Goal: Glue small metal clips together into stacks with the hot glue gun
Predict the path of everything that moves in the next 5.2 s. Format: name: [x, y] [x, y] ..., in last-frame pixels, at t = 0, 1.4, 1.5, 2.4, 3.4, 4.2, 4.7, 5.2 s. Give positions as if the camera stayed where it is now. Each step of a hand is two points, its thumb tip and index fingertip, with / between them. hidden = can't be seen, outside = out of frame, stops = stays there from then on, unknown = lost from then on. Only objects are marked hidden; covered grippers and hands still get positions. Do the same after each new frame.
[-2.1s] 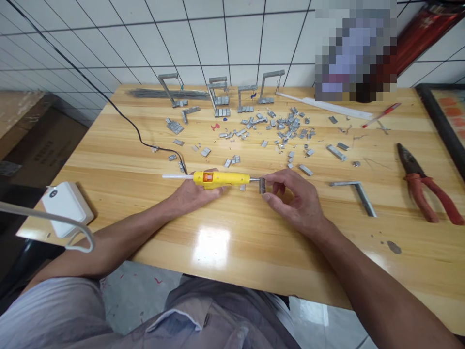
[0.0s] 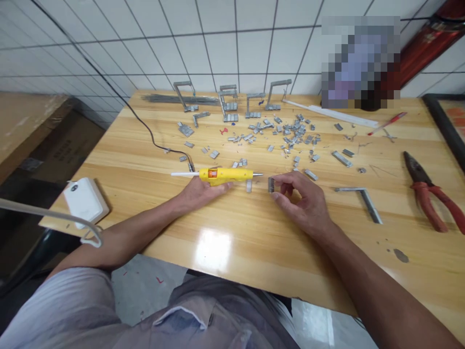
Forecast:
yellow hot glue gun: [225, 174] [150, 134] stops
small grey metal clip: [271, 184] [265, 190] [263, 190] [253, 199] stops
small grey metal clip: [248, 185] [248, 185] [248, 185] [246, 197] stops
left hand: [235, 185]/[231, 182] [217, 165]/[216, 159] [245, 194]/[245, 179] [245, 202]/[249, 193] stops
right hand: [275, 192]/[272, 184] [268, 195]/[263, 186] [267, 197]/[263, 187] [257, 203]/[254, 193] [257, 202]/[253, 193] [256, 202]/[252, 194] [256, 202]/[251, 194] [258, 204]/[255, 193]

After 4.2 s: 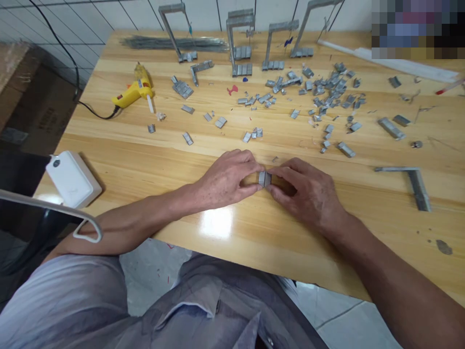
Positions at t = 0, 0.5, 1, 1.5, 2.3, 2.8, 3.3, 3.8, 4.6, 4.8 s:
small grey metal clip: [268, 178] [268, 179] [268, 179] [268, 179] [268, 179] [269, 177] [270, 176] [270, 170] stops
left hand: [261, 183]/[264, 174] [260, 182]/[264, 174] [258, 184]/[263, 172] [257, 184]/[263, 172] [256, 184]/[263, 172] [257, 181]/[262, 175] [258, 179]/[261, 176] [260, 181]/[260, 165] [266, 181]/[258, 169] [266, 182]/[258, 171]
right hand: [272, 183]/[266, 173] [272, 182]/[265, 173] [274, 184]/[271, 172] [277, 183]/[273, 170] [277, 183]/[270, 172] [275, 183]/[271, 172] [275, 183]/[274, 176] [279, 181]/[277, 174] [279, 177]/[278, 175] [280, 176]/[277, 175]

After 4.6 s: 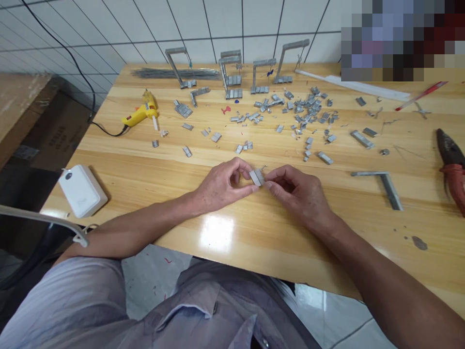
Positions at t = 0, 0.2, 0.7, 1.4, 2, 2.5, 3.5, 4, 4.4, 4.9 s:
left hand: [256, 187]/[249, 176] [257, 188]/[249, 178] [248, 179]/[256, 174] [249, 186]/[260, 173] [251, 185]/[258, 177] [252, 184]/[259, 178] [250, 186]/[256, 178] [249, 186]/[253, 181] [249, 186]/[252, 179] [251, 184]/[257, 171]
right hand: [267, 183]/[266, 181] [268, 182]/[266, 181] [275, 180]/[279, 177] [263, 188]/[262, 178] [263, 186]/[261, 178] [263, 186]/[262, 178] [265, 186]/[259, 177] [264, 187]/[259, 178] [264, 186]/[258, 177] [283, 179]/[279, 188]

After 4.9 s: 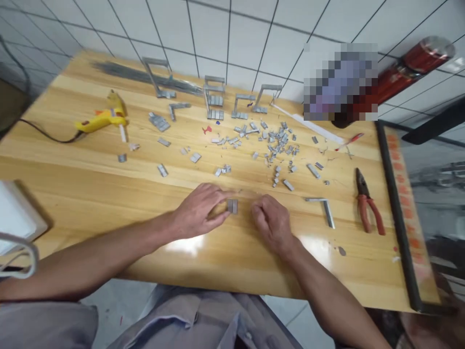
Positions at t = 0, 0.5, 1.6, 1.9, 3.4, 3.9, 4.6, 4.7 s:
small grey metal clip: [235, 207] [235, 207] [235, 206] [235, 207] [228, 219] stops
small grey metal clip: [230, 207] [230, 207] [231, 205] [231, 205] [223, 218] stops
small grey metal clip: [288, 185] [288, 185] [287, 186] [283, 191] [235, 222] [233, 218] stops
left hand: [229, 210]/[235, 199] [223, 202]/[207, 212] [231, 209]/[231, 194] [226, 208]/[231, 199] [223, 222]/[226, 210] stops
right hand: [256, 207]/[252, 215] [250, 212]/[254, 226] [285, 190]/[288, 187] [283, 195]/[282, 195] [238, 232]/[238, 225] [236, 223]/[235, 215] [237, 224]/[234, 212] [237, 224]/[234, 211]

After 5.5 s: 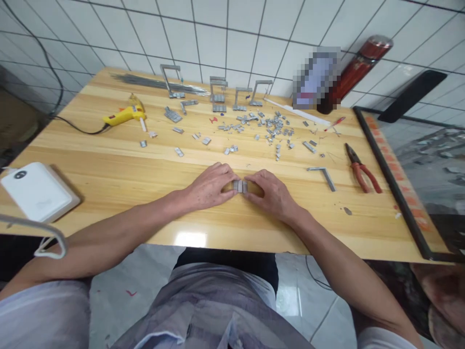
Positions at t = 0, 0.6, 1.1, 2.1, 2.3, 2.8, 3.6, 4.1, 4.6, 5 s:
yellow hot glue gun: [125, 114] [125, 114] [156, 131] [228, 167] [226, 175] stops
small grey metal clip: [245, 186] [248, 182] [249, 180] [262, 161] [261, 163] [260, 165] stops
left hand: [236, 189]/[240, 183] [208, 135]/[213, 137] unknown
right hand: [248, 192]/[244, 180] [249, 187]/[249, 179] [250, 184]/[250, 176] [262, 168]/[261, 154] [263, 171]/[261, 156] [261, 173]/[260, 157] stops

